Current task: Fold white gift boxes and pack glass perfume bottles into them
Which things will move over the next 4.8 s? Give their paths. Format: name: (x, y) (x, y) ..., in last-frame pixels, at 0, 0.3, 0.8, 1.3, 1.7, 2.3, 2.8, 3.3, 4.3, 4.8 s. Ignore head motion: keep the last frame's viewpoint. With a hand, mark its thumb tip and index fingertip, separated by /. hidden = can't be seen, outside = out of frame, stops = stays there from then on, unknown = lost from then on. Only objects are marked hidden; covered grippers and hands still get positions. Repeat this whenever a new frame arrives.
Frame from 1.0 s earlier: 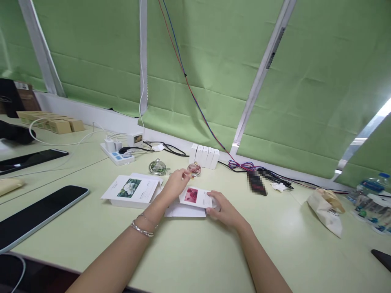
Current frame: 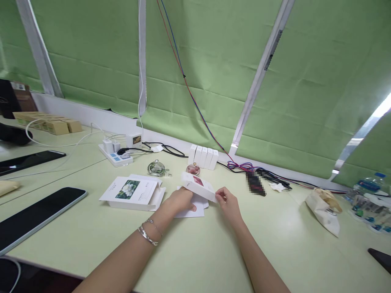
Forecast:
white box with red flower print: (199, 187) (199, 187) (195, 193) (186, 189) stops
white box with red flower print: (193, 155) (193, 155) (193, 155) (193, 155) (193, 155) (191, 152) (215, 162) (229, 206) (226, 196) (226, 197)
white cardboard insert: (188, 208) (187, 205) (174, 206) stops
left hand: (194, 210)/(196, 196) (184, 197)/(184, 197) (193, 187)/(193, 188) (196, 166)/(195, 163) (191, 156)/(190, 153) (199, 148)/(198, 145) (223, 172)/(225, 147) (223, 195)/(222, 182) (221, 193)/(224, 182) (222, 195)/(225, 191)
right hand: (218, 195)/(216, 197) (214, 199)/(210, 202) (206, 199)/(201, 199) (223, 188)/(217, 191) (221, 189)/(215, 193) (220, 188)/(214, 192) (218, 190)/(231, 180) (231, 200)/(228, 194) (224, 197)/(229, 181) (230, 197)/(233, 190)

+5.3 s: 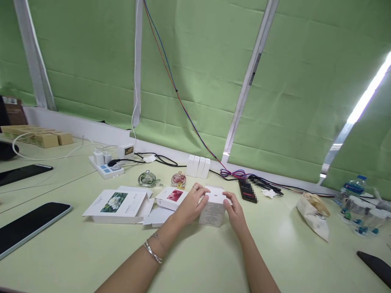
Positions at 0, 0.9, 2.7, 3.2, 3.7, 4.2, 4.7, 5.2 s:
white box with red flower print: (174, 198) (174, 198) (175, 202) (177, 207) (176, 207) (163, 195) stops
white box with red flower print: (213, 207) (213, 209) (223, 202) stops
white box with green flower print: (117, 205) (117, 205) (117, 205) (117, 205) (117, 205) (113, 208) (110, 208) (105, 210)
left hand: (207, 195)/(211, 193) (210, 199)/(208, 202) (200, 209)/(193, 195) (202, 215)/(193, 200) (201, 214)/(191, 199) (142, 201)/(142, 190) (133, 206)/(140, 193) (145, 192)/(147, 176)
right hand: (225, 199)/(223, 196) (227, 200)/(222, 194) (214, 202)/(235, 194) stops

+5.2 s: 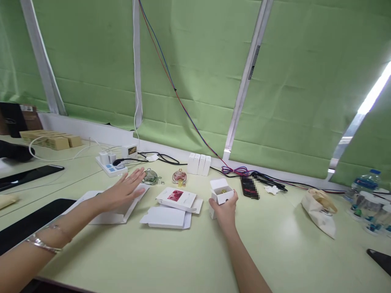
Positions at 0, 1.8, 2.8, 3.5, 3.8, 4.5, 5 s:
white box with red flower print: (221, 196) (222, 197) (222, 197) (211, 201) (212, 199) (235, 193) (233, 194)
white box with green flower print: (107, 205) (118, 192) (112, 198) (104, 197) stops
yellow bottle cap: hidden hidden hidden hidden (206, 193) (206, 193) (209, 200)
left hand: (145, 188)/(147, 173) (124, 202)/(133, 180) (130, 196)/(133, 185) (207, 193)/(208, 198) (205, 197)/(206, 197) (207, 198)/(208, 199) (206, 215)/(208, 216)
right hand: (212, 198)/(233, 190) (213, 199)/(234, 191) (213, 198)/(234, 190) (201, 207)/(222, 190) (208, 207)/(218, 184) (224, 193)/(252, 189) (206, 199)/(205, 198)

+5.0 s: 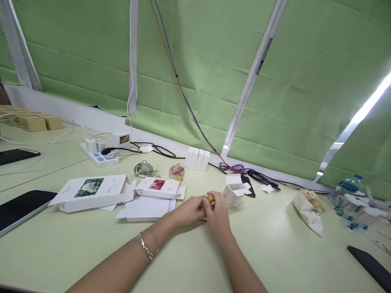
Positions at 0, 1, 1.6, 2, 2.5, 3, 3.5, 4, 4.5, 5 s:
pink glass perfume bottle: (205, 211) (199, 197) (203, 209) (200, 215) (187, 242) (199, 210) (198, 218) (199, 219) (199, 217) (206, 191)
yellow bottle cap: (211, 199) (214, 197) (209, 196) (206, 195) (206, 195) (206, 195) (200, 187) (197, 182) stops
left hand: (206, 214)/(208, 214) (194, 196)/(201, 188) (200, 211)/(206, 208) (197, 215)/(204, 212) (184, 237)/(194, 232) (196, 213)/(201, 201) (193, 223)/(201, 211) (192, 225)/(200, 212) (194, 220)/(200, 211) (196, 218)/(197, 201)
right hand: (207, 197)/(206, 196) (213, 200)/(211, 193) (207, 194)/(203, 199) (207, 197)/(204, 204) (199, 206)/(197, 221) (206, 204)/(206, 203) (197, 192)/(197, 194) (192, 180)/(194, 176) (205, 182)/(201, 182) (209, 193)/(205, 187)

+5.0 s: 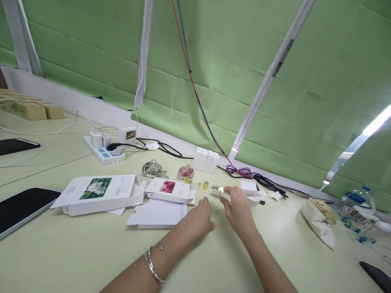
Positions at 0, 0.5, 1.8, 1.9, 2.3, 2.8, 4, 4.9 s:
white box with red flower print: (250, 195) (250, 195) (246, 196) (254, 194) (259, 189) (252, 188) (241, 198) (254, 189)
pink glass perfume bottle: (221, 195) (204, 176) (207, 174) stops
white cardboard insert: hidden hidden (229, 196) (227, 195) (227, 202) (217, 213) hidden (228, 216)
left hand: (211, 225)/(209, 206) (214, 233)/(212, 222) (224, 207)/(223, 203) (225, 206)/(221, 204) (222, 203)/(226, 192) (222, 217)/(222, 214) (227, 211)/(227, 224) (226, 204)/(227, 197)
right hand: (224, 198)/(220, 191) (204, 171)/(206, 168) (250, 209)/(249, 187) (260, 209)/(263, 188) (257, 203)/(271, 185) (251, 203)/(263, 183) (248, 196)/(238, 191) (261, 190)/(253, 188)

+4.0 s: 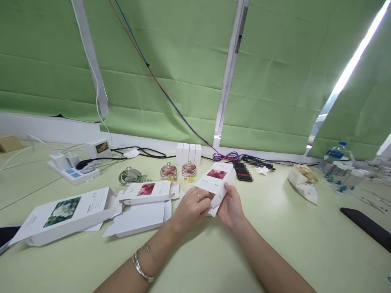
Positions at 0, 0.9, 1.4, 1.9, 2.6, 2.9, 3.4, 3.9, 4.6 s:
white box with red flower print: (214, 186) (230, 172) (209, 180) (205, 209) (203, 204) (210, 201) (210, 203) stops
white cardboard insert: hidden (205, 205) (202, 216) stops
left hand: (204, 200)/(206, 213) (205, 194)/(206, 187) (196, 187)/(197, 180) (196, 190)/(201, 189) (197, 212)/(202, 191) (191, 215)/(197, 190) (190, 215)/(195, 188) (192, 223)/(197, 193) (211, 222)/(205, 203)
right hand: (224, 181)/(214, 179) (238, 172)/(232, 171) (215, 185)/(214, 180) (208, 201)/(207, 192) (204, 222)/(207, 204) (215, 218)/(218, 197) (220, 222)/(209, 198) (223, 217)/(204, 204) (226, 214)/(206, 216)

